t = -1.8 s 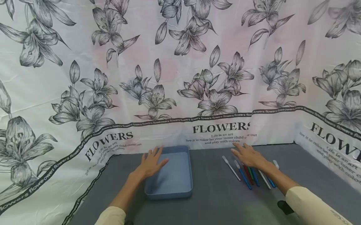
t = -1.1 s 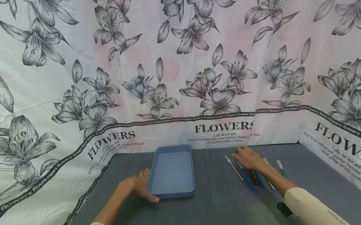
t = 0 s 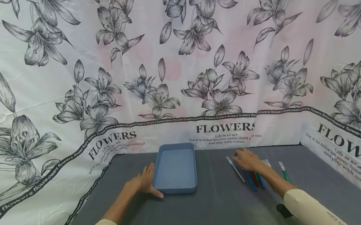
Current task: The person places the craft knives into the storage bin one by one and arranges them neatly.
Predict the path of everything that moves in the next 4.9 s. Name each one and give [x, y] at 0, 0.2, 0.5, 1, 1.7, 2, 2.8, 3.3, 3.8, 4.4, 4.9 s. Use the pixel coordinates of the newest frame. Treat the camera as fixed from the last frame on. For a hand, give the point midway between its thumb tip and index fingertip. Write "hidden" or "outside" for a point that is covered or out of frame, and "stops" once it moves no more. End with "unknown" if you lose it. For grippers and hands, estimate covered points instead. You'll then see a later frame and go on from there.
silver craft knife: [236, 169] [236, 169] [236, 169] [233, 166] [205, 163] [193, 163] [162, 177] [157, 178] stops
right hand: [235, 157] [237, 161] [236, 165] [233, 162] [207, 159] [195, 160] [165, 174] [161, 175] [162, 173] [185, 160] [225, 159]

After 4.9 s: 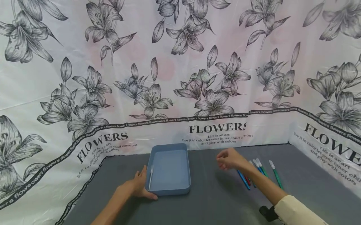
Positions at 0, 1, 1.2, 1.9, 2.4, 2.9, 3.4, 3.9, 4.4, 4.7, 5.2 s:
blue craft knife: [242, 177] [242, 177] [242, 177] [241, 175] [234, 169] [217, 167] [191, 169] [169, 177] [155, 179] stops
right hand: [218, 159] [243, 169] [244, 170] [242, 169] [236, 167] [217, 164] [192, 167] [173, 175] [160, 174] [157, 176] [159, 174]

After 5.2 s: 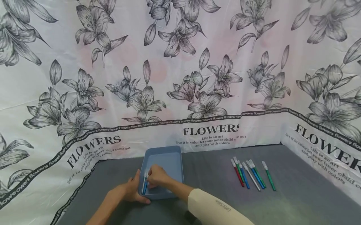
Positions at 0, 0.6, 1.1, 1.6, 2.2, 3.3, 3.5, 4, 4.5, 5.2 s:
red craft knife: [237, 173] [237, 173] [237, 173] [237, 173] [236, 173] [229, 172] [221, 171] [195, 168] [165, 172] [149, 183]
right hand: [152, 177] [176, 159] [209, 157] [232, 161] [241, 170] [231, 170] [223, 168] [196, 167] [168, 171] [153, 181]

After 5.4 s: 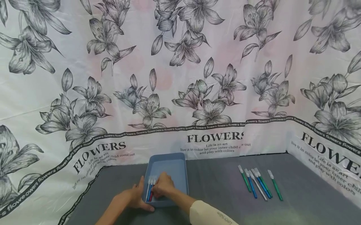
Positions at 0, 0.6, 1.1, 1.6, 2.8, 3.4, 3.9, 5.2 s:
green craft knife: [245, 179] [245, 179] [245, 179] [245, 179] [244, 179] [234, 175] [196, 171] [155, 190]
right hand: [156, 188] [169, 178] [204, 165] [230, 162] [245, 172] [240, 172] [197, 168] [160, 188]

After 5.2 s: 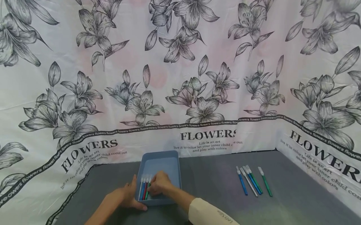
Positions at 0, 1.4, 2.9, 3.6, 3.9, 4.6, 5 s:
blue craft knife: [242, 181] [242, 181] [241, 181] [203, 171] [183, 171] [158, 186] [153, 188]
right hand: [153, 187] [206, 170] [244, 174] [203, 166] [184, 167] [162, 183] [157, 184]

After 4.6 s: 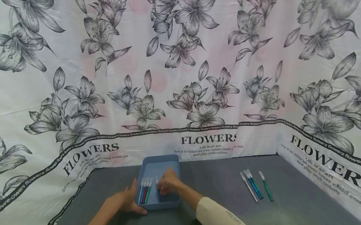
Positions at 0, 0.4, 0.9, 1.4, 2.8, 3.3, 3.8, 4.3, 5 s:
blue craft knife: [158, 189] [153, 191] stops
silver craft knife: [249, 187] [249, 187] [249, 187] [249, 187] [249, 187] [246, 186] [238, 180] [208, 177] [164, 188]
right hand: [162, 186] [158, 188] [155, 190] [167, 179] [250, 183] [250, 183] [240, 177] [210, 173] [168, 183]

